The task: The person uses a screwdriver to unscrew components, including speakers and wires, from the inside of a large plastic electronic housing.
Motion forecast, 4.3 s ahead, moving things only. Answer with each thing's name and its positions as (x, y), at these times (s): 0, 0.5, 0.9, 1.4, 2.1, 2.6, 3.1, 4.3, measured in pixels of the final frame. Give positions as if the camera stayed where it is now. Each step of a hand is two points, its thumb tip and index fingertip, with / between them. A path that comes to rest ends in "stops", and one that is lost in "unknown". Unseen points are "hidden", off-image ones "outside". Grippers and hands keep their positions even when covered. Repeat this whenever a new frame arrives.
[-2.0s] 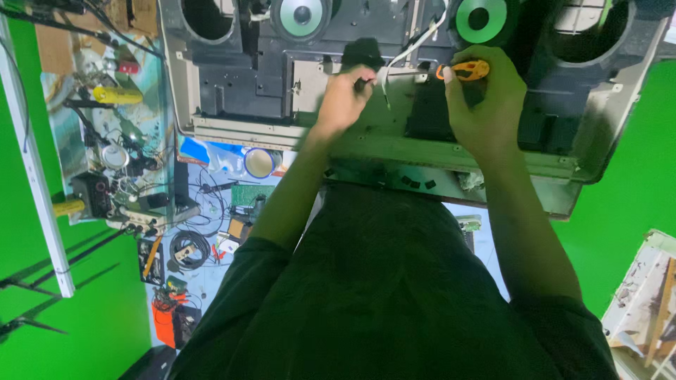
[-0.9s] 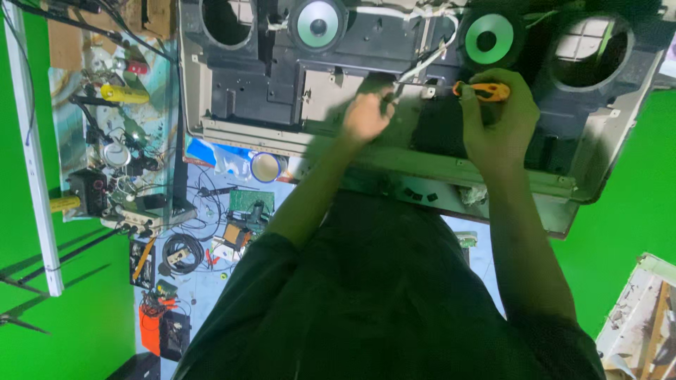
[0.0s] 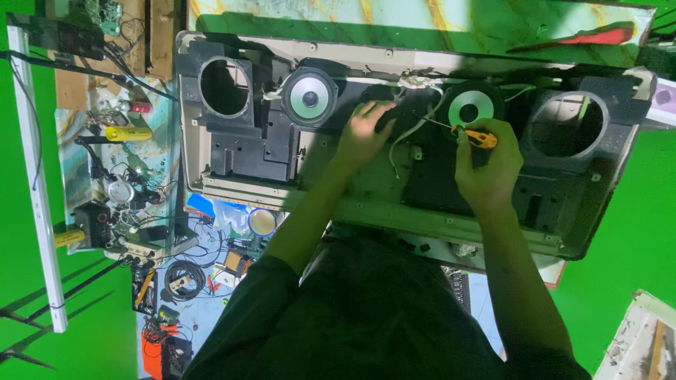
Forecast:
orange-handled screwdriver: (465, 134) (468, 136) (469, 138) (470, 137) (461, 142) (442, 126) (439, 105) (400, 140)
left hand: (391, 122)/(392, 104) (393, 124)/(396, 107) (393, 126)/(395, 110) (390, 129)/(397, 113) (391, 128)/(401, 114) (397, 122)/(406, 104) (415, 115)/(424, 109) (406, 147)/(418, 103)
right hand: (461, 135)/(475, 125) (463, 137)/(477, 128) (464, 140)/(480, 131) (465, 136)/(479, 131) (456, 144)/(469, 134) (437, 131)/(443, 121) (421, 100)/(439, 93) (395, 155)/(395, 127)

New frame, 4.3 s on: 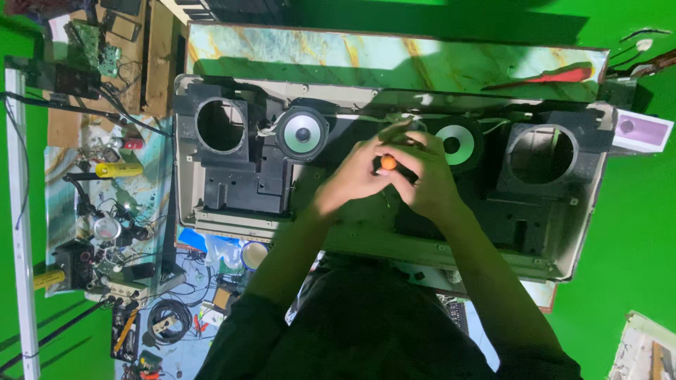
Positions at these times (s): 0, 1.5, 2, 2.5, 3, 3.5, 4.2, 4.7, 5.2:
orange-handled screwdriver: (388, 163) (404, 139) (409, 145) (407, 139) (408, 141) (414, 137) (415, 156) (401, 147) (404, 143)
left hand: (393, 169)/(400, 130) (397, 148)/(396, 128) (404, 152)/(412, 134) (407, 154)/(411, 139) (404, 153)/(398, 134) (410, 154)/(408, 128) (407, 174)/(414, 152) (401, 159)/(397, 137) (400, 158)/(402, 136)
right hand: (384, 176)/(382, 151) (391, 149)/(412, 134) (409, 153)/(407, 131) (409, 146)/(410, 127) (409, 149)/(404, 118) (410, 141)/(414, 123) (404, 160)/(419, 137) (401, 154)/(403, 133) (404, 152)/(402, 123)

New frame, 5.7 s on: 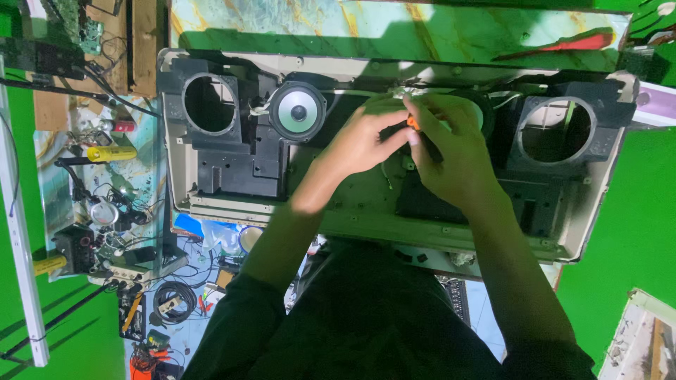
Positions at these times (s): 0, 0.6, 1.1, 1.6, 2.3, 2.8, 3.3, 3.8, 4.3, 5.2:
orange-handled screwdriver: (413, 122) (418, 124) (424, 124) (420, 127) (439, 129) (459, 149) (451, 147) (455, 143) (455, 154) (429, 173)
left hand: (409, 138)/(410, 118) (414, 141)/(419, 117) (417, 137)/(421, 117) (411, 139)/(415, 113) (360, 161)/(367, 119) (388, 137)/(393, 121) (392, 119)/(390, 112) (393, 121)/(388, 118) (364, 155)/(365, 148) (358, 178)/(357, 173)
right hand: (411, 136)/(407, 102) (418, 141)/(417, 109) (417, 136)/(421, 99) (408, 136)/(422, 110) (429, 135)/(444, 114) (453, 150)/(473, 138) (445, 149)/(467, 134) (451, 147)/(470, 131) (452, 155)/(471, 143) (429, 174)/(446, 154)

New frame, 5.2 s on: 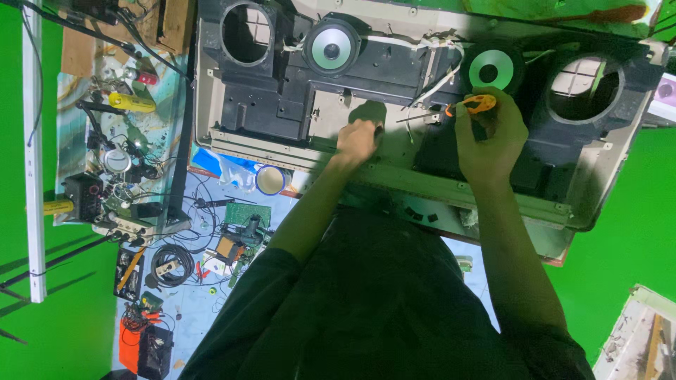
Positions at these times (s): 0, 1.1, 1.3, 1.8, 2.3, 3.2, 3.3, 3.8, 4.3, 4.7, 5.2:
orange-handled screwdriver: (461, 108) (475, 88) (502, 76) (537, 36) (533, 39) (511, 49) (510, 46) (500, 46) (479, 29) (482, 19) outside
white speaker cable: (437, 85) (437, 85) (437, 85) (437, 85) (432, 84) (424, 102) (423, 105) (430, 96) (437, 70) stops
left hand: (373, 140)/(371, 136) (392, 91)/(392, 77) (407, 76)/(410, 58) (423, 42)/(425, 30) (422, 72)/(420, 67) (415, 72)/(422, 53) (415, 80)/(420, 56) (419, 89)/(424, 57) (456, 54)/(467, 28) (462, 45)/(466, 42) (478, 20)/(486, 15)
right hand: (460, 108)/(479, 88) (472, 93)/(492, 72) (502, 77)/(521, 61) (541, 41)/(563, 27) (542, 37)/(562, 26) (508, 52)/(526, 36) (511, 48)/(531, 31) (498, 52)/(504, 31) (482, 26)/outside (471, 6)/outside outside

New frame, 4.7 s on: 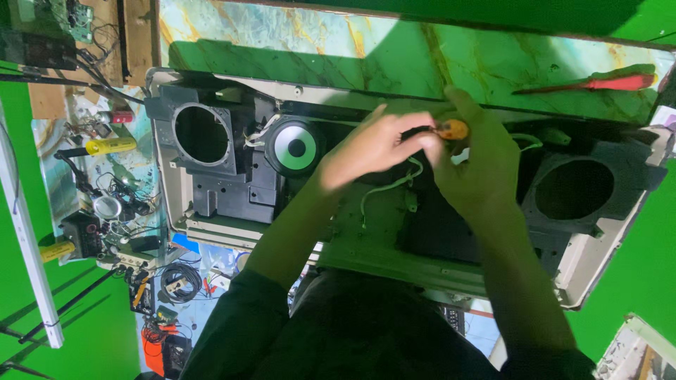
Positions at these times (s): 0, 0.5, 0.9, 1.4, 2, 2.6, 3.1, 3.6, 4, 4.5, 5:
orange-handled screwdriver: (446, 130) (455, 121) (447, 139) (446, 135) (455, 139) (441, 143) (435, 150) (408, 144) (439, 133) (438, 134) (431, 132)
left hand: (431, 140)/(436, 133) (438, 137)/(450, 126) (433, 145)/(441, 129) (436, 147)/(444, 139) (439, 148)/(444, 135) (436, 152)/(448, 135) (416, 154)/(422, 140) (407, 152)/(417, 130) (423, 138)/(432, 119) (429, 141)/(436, 122) (424, 144)/(432, 116)
right hand: (422, 137)/(453, 96) (446, 118)/(457, 112) (446, 153)/(442, 118) (446, 144)/(447, 119) (455, 146)/(461, 145) (431, 147)/(445, 135) (424, 159)/(452, 148) (406, 154)/(416, 132) (433, 154)/(449, 124) (423, 141)/(436, 103) (426, 151)/(422, 109)

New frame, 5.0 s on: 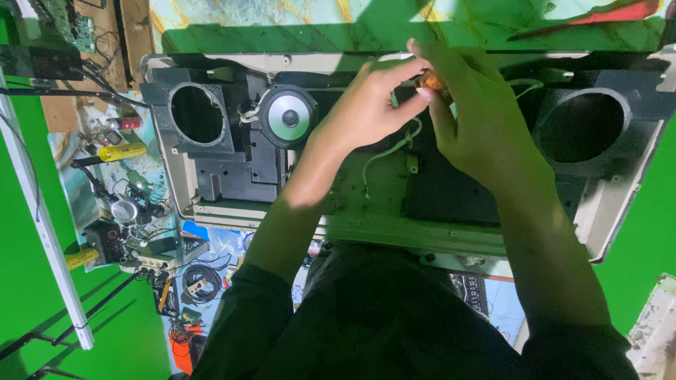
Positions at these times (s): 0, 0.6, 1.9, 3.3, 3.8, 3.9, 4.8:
orange-handled screwdriver: (431, 81) (430, 93) (428, 91) (465, 112) (475, 101) (474, 101) (504, 137)
left hand: (426, 100)/(432, 70) (425, 98)/(425, 69) (423, 101)/(425, 73) (386, 86)/(383, 87) (384, 101)/(384, 104) (386, 96)/(385, 99) (393, 101)/(387, 85)
right hand: (426, 96)/(417, 47) (420, 93)/(423, 81) (429, 106)/(426, 75) (459, 112)/(480, 98) (476, 106)/(500, 93) (472, 106)/(500, 93) (515, 142)/(552, 132)

